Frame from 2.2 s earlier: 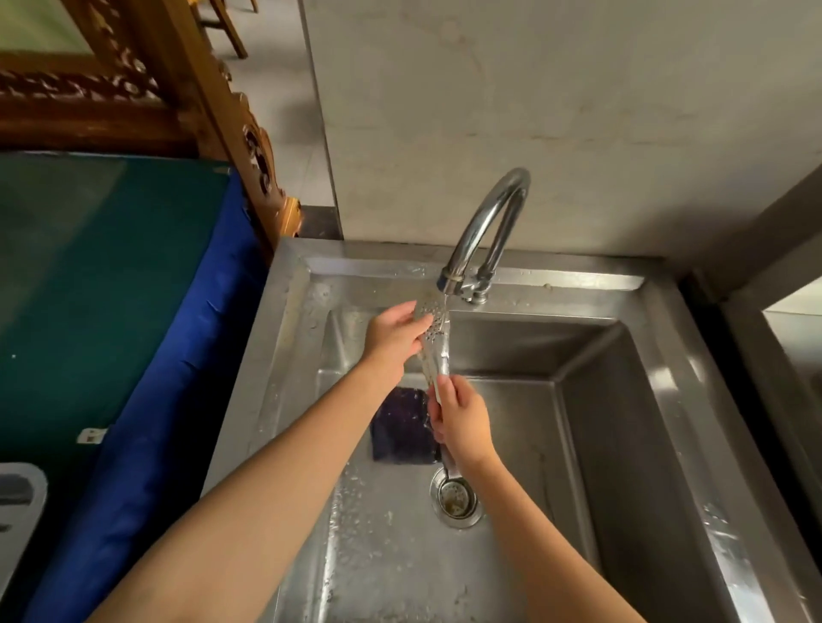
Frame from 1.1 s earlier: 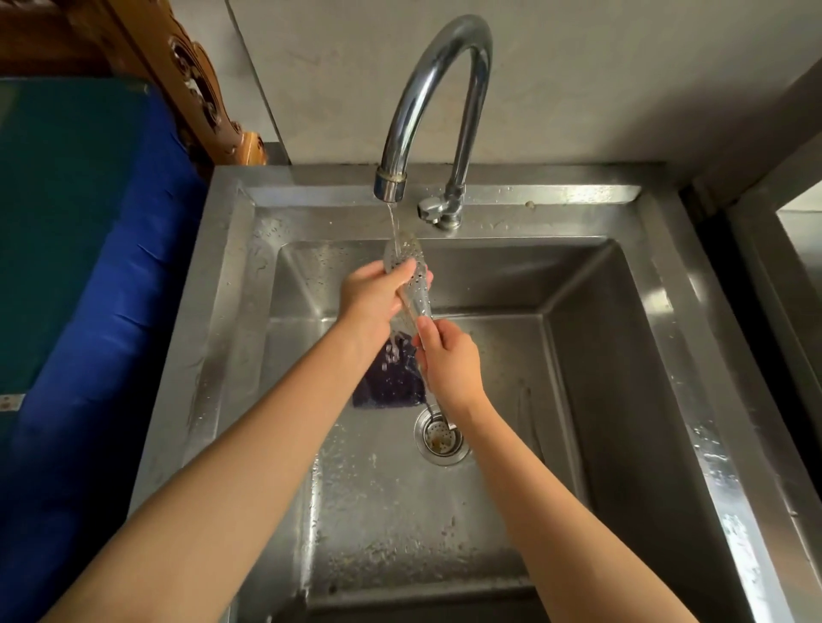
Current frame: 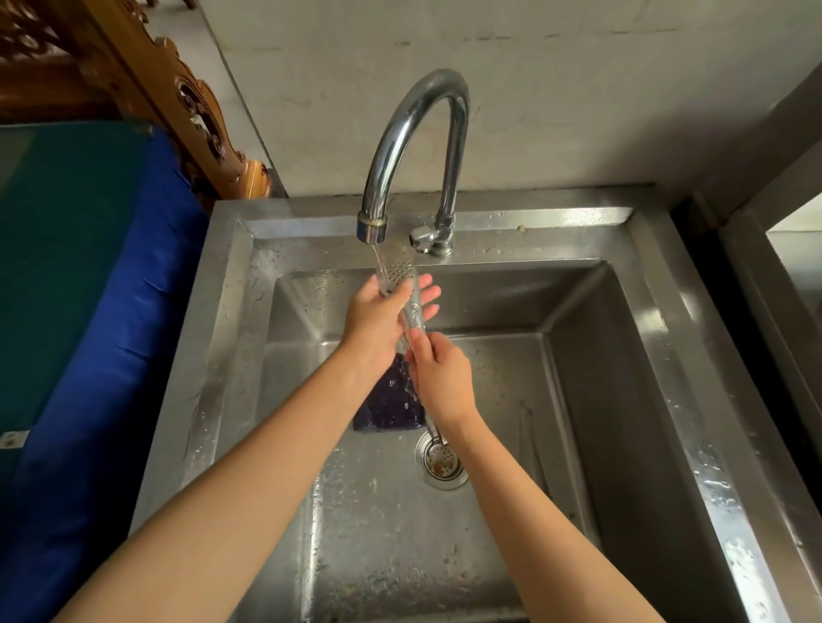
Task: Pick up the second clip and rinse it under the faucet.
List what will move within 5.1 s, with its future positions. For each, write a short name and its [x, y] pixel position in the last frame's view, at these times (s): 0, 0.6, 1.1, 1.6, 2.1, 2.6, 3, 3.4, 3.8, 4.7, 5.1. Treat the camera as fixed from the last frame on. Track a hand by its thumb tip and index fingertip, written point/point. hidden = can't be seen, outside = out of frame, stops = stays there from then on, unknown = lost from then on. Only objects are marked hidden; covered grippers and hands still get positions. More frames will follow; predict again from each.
perforated steel tongs: [415, 331] [413, 329] [403, 357] [361, 363] [386, 365] [358, 354] [360, 356] [357, 355] [351, 352] [384, 343] [393, 352]
left hand: [409, 284]/[413, 276] [394, 252]/[396, 257] [381, 262]/[398, 285] [343, 257]/[370, 293] [366, 264]/[391, 295] [334, 267]/[364, 303] [329, 262]/[355, 301] [324, 268]/[356, 313] [322, 262]/[359, 292] [350, 247]/[391, 258] [366, 250]/[387, 242]
right hand: [414, 329]/[410, 361] [414, 333]/[410, 365] [396, 295]/[406, 310] [356, 277]/[352, 290] [384, 253]/[381, 296] [396, 280]/[404, 264] [387, 275]/[390, 281] [369, 309]/[373, 282] [365, 287]/[361, 278] [389, 237]/[376, 262] unknown

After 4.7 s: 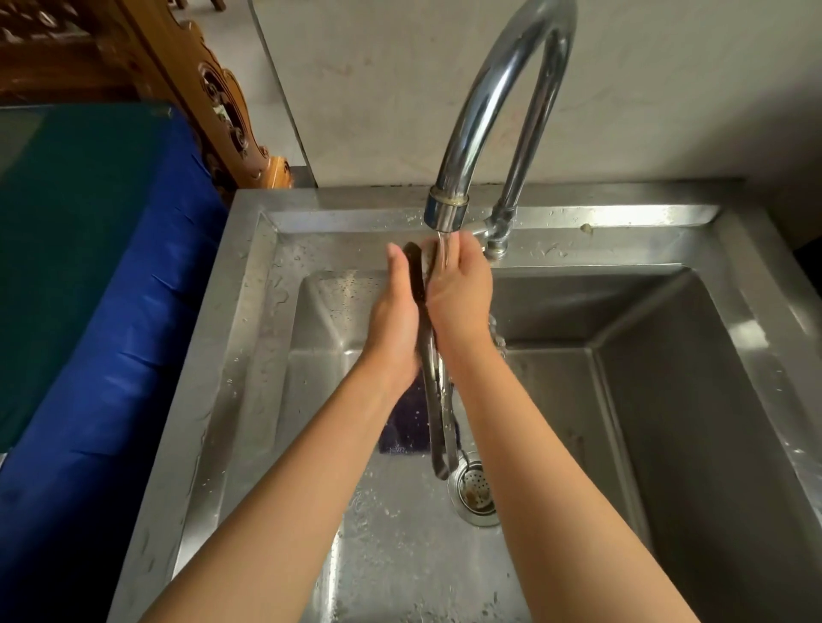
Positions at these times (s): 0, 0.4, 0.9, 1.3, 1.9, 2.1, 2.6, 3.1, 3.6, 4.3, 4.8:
perforated steel tongs: [433, 360] [443, 371] [434, 372] [423, 369] [437, 337] [434, 306] [435, 257] [455, 219] [426, 289] [444, 302] [449, 315]
left hand: [398, 240]/[445, 256] [416, 245]/[436, 237] [416, 269]/[445, 272] [417, 247]/[444, 273] [424, 205]/[450, 241] [393, 214]/[420, 223] [435, 224]/[448, 228] [467, 226]/[472, 238] [411, 227]/[427, 249] [472, 251]/[473, 256] [424, 224]/[468, 267]

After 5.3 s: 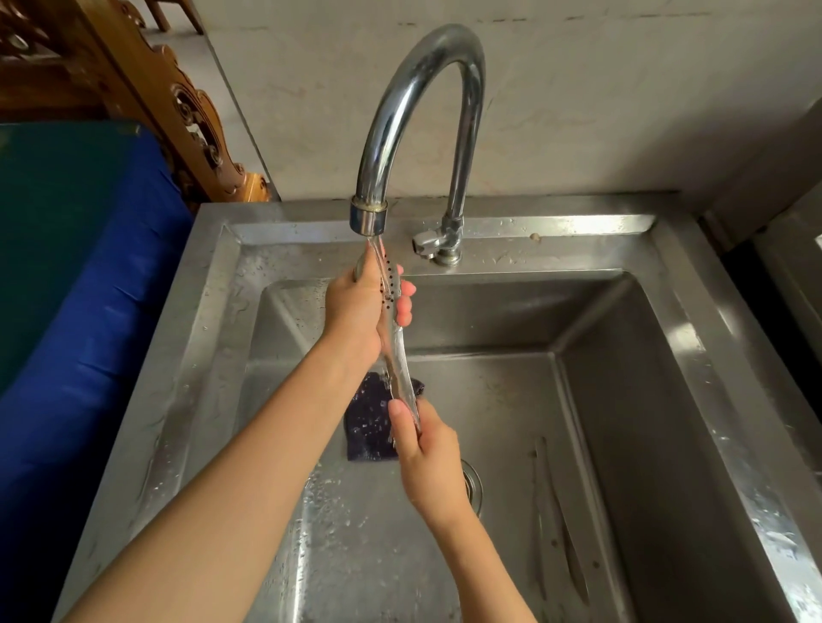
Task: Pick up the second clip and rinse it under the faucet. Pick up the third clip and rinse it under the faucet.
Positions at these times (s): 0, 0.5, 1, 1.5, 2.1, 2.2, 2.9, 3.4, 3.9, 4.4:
perforated steel tongs: [393, 340] [378, 305] [487, 405] [535, 497] [552, 494] [553, 494] [534, 467] [459, 429] [357, 363] [355, 388]
perforated steel tongs: [552, 516] [552, 516] [552, 516] [552, 516] [552, 516] [552, 516] [549, 506] [494, 462] [400, 360] [377, 391]
left hand: [382, 236]/[400, 273] [381, 255]/[399, 294] [500, 355]/[499, 391] [560, 487]/[539, 489] [570, 491]/[540, 485] [568, 490]/[538, 481] [575, 471]/[561, 457] [490, 385]/[507, 400] [387, 352]/[391, 333] [384, 351]/[395, 341]
right hand: [391, 400]/[399, 434] [381, 347]/[395, 386] [662, 443]/[666, 410] [766, 498]/[780, 444] [763, 497]/[785, 447] [764, 497]/[784, 446] [756, 500]/[777, 442] [542, 527]/[497, 436] [405, 351]/[412, 336] [375, 290]/[390, 294]

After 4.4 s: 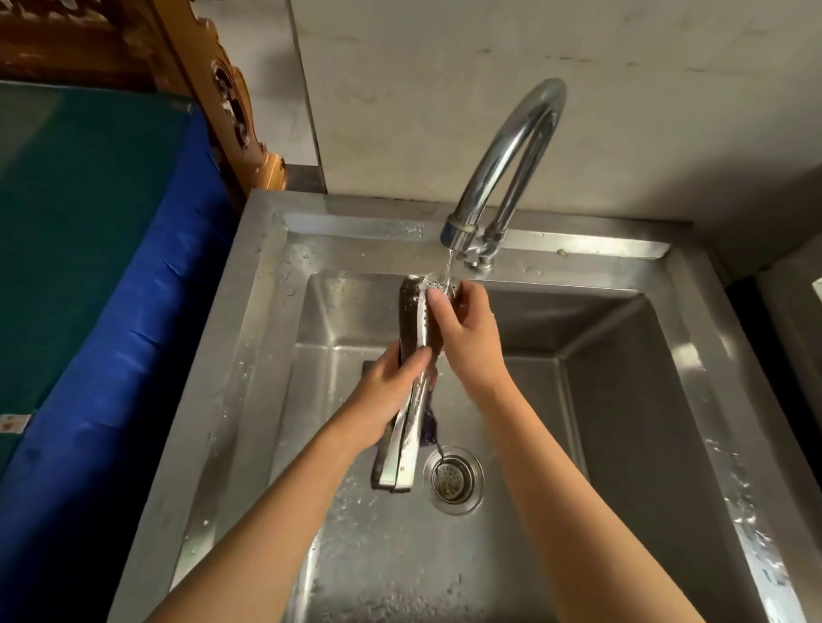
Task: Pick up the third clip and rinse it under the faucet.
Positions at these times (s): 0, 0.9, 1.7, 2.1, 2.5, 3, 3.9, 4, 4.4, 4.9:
perforated steel tongs: [401, 379] [419, 373] [434, 377] [439, 373] [429, 385] [437, 365] [424, 349] [415, 343] [425, 351] [412, 365]
perforated steel tongs: [416, 383] [431, 374] [449, 359] [447, 364] [442, 379] [448, 373] [436, 363] [427, 359] [432, 350] [418, 364]
left hand: [431, 348]/[440, 339] [430, 264]/[445, 251] [432, 268]/[438, 274] [436, 277]/[446, 286] [414, 295]/[418, 285] [425, 266]/[434, 256] [439, 246]/[440, 258] [426, 240]/[431, 256] [428, 275]/[400, 239] [418, 274]/[435, 287]
right hand: [429, 292]/[439, 296] [424, 295]/[428, 256] [433, 293]/[455, 248] [449, 277]/[456, 289] [441, 285]/[442, 303] [442, 284]/[440, 307] [447, 274]/[425, 298] [436, 284]/[420, 282] [432, 266]/[420, 265] [433, 266]/[438, 282]

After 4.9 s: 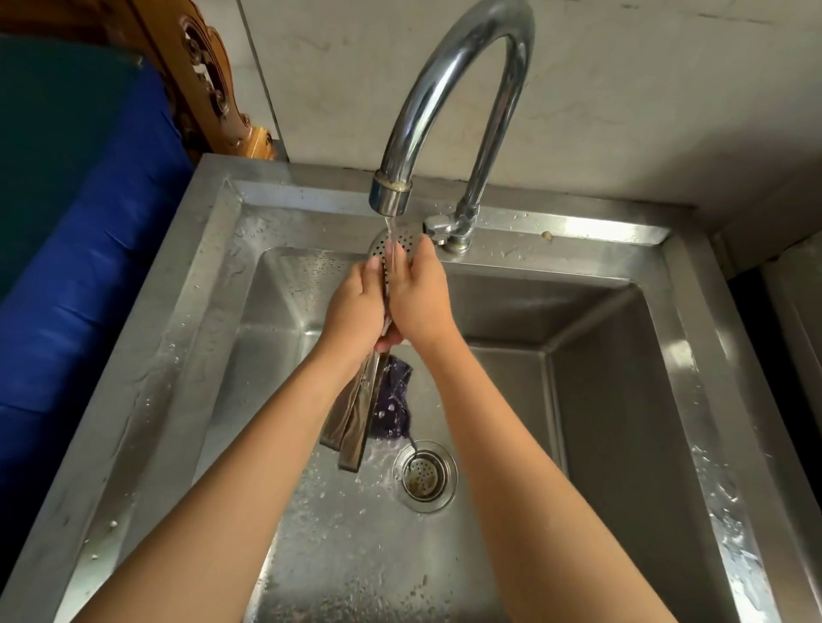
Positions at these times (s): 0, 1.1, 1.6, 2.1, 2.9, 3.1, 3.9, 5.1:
perforated steel tongs: [362, 353] [345, 360] [348, 357] [395, 360] [392, 352] [376, 350] [376, 286] [354, 248]
perforated steel tongs: [375, 353] [360, 354] [385, 351] [411, 360] [405, 357] [386, 356] [387, 283] [372, 235]
left hand: [372, 250]/[395, 267] [355, 253]/[361, 302] [346, 274]/[362, 293] [359, 247]/[410, 255] [383, 269]/[410, 282] [392, 269]/[404, 285] [390, 269]/[407, 271] [367, 242]/[388, 253]
right hand: [390, 242]/[393, 260] [418, 218]/[401, 254] [381, 236]/[373, 257] [402, 219]/[391, 263] [403, 239]/[400, 281] [400, 244]/[394, 276] [371, 337]/[377, 324] [372, 284]/[366, 321]

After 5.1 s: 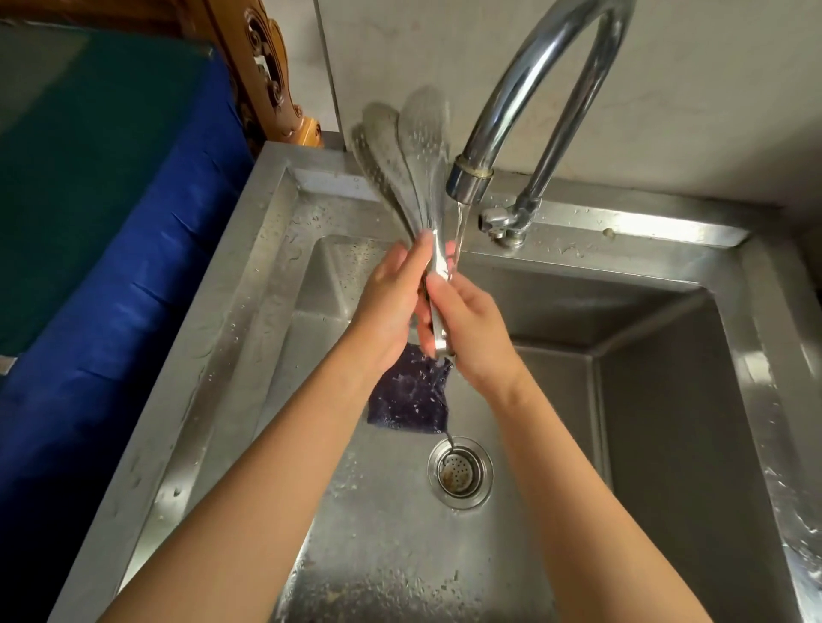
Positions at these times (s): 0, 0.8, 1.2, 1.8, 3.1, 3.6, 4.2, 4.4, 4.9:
perforated steel tongs: [414, 238] [434, 373] [435, 384] [462, 339] [450, 301] [438, 254] [433, 246] [436, 239] [424, 247]
perforated steel tongs: [433, 225] [442, 368] [443, 385] [474, 352] [476, 303] [450, 249] [450, 242] [453, 235] [443, 236]
left hand: [428, 232]/[447, 245] [450, 350]/[458, 364] [469, 365]/[447, 390] [495, 322]/[473, 339] [498, 315]/[484, 337] [468, 255]/[462, 285] [473, 287]/[470, 290] [477, 276]/[475, 273] [473, 281]/[474, 280]
right hand: [430, 275]/[421, 312] [433, 413]/[435, 433] [433, 424]/[428, 427] [469, 419]/[486, 417] [429, 371]/[454, 366] [421, 342]/[429, 318] [460, 318]/[444, 328] [519, 281]/[507, 257] [495, 289]/[491, 226]

